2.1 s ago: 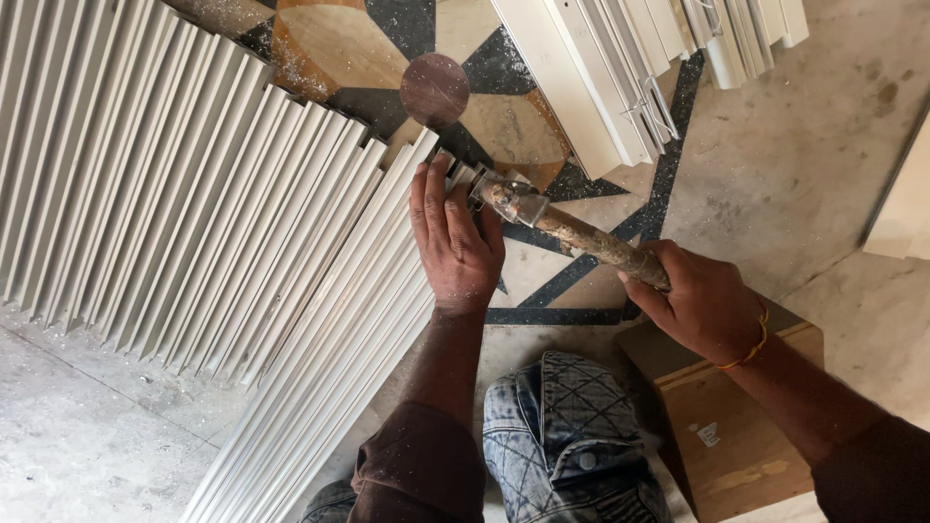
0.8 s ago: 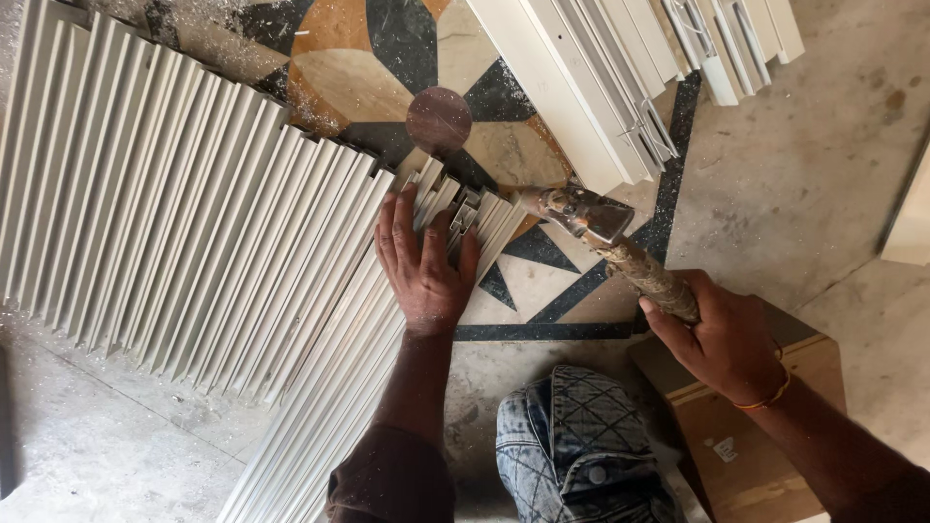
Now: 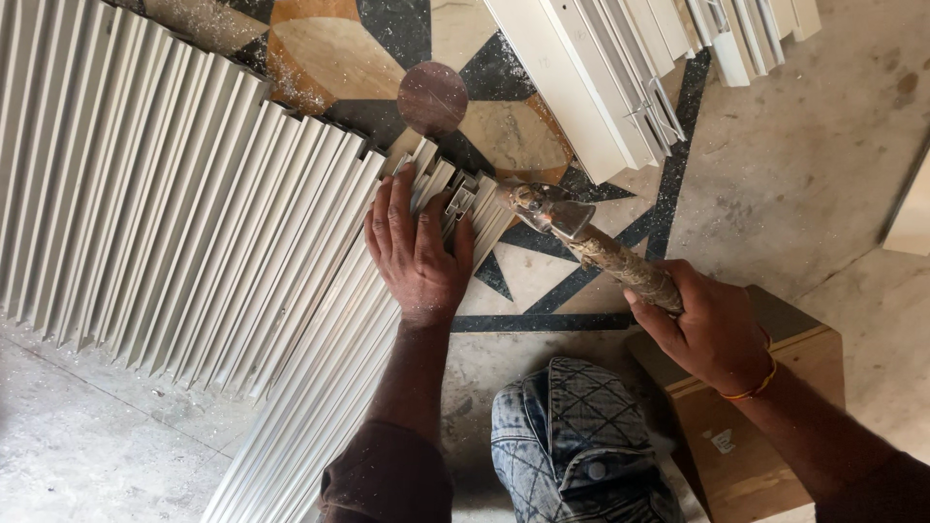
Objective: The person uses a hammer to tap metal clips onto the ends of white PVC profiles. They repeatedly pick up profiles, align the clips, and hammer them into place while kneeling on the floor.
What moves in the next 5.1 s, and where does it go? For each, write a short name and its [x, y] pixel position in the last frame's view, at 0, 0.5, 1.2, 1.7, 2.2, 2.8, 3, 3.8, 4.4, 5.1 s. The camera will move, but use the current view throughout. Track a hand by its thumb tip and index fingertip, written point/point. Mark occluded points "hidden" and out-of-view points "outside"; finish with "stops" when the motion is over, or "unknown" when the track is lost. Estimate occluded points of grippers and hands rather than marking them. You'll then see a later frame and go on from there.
wooden-handled hammer: [587, 241] [550, 297] [630, 212] [602, 229] [578, 231] [540, 222] [609, 214] [615, 222] [536, 209] [633, 235]
small rectangular metal clip: [459, 202] [461, 202] [441, 195] [440, 188] [439, 187] [438, 187] [432, 188] [420, 162] [422, 161] [362, 178]
left hand: [464, 210]/[442, 196] [466, 207]/[444, 194] [442, 205]/[422, 190] [445, 199]/[421, 184] [443, 198]/[422, 182] [439, 202]/[420, 181] [437, 202]/[414, 184] [428, 179]/[404, 162] [426, 180]/[404, 162] [379, 179]/[355, 163]
right hand: [630, 297]/[648, 276] [607, 308]/[626, 282] [649, 289]/[670, 273] [638, 296]/[658, 280] [622, 290]/[643, 276] [594, 279]/[613, 256] [630, 294]/[650, 274] [636, 304]/[655, 289] [589, 279]/[610, 266] [644, 333]/[669, 318]

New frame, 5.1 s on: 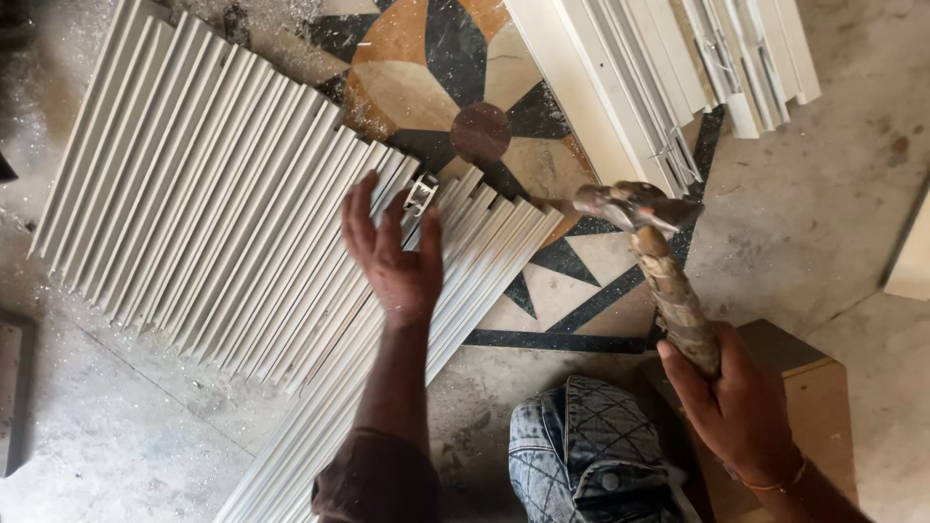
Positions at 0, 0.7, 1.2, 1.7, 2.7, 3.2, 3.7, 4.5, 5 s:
wooden-handled hammer: [655, 261] [591, 255] [541, 244] [525, 235] [576, 254] [562, 252] [495, 240] [571, 245] [549, 236]
small rectangular metal clip: [420, 196] [422, 194] [423, 192] [428, 193] [402, 182] [404, 179] [398, 175] [388, 170] [390, 172]
left hand: [436, 197]/[414, 183] [428, 202]/[408, 193] [428, 205]/[408, 194] [431, 207]/[413, 193] [412, 193]/[393, 175] [412, 190]/[394, 176] [407, 189]/[392, 174] [397, 182]/[372, 167] [399, 183]/[375, 165]
right hand: [664, 349]/[686, 338] [615, 333]/[635, 321] [578, 307]/[595, 291] [566, 296]/[583, 278] [592, 330]/[609, 322] [579, 323]/[598, 315] [539, 289]/[556, 265] [579, 319]/[599, 313] [565, 308]/[584, 302]

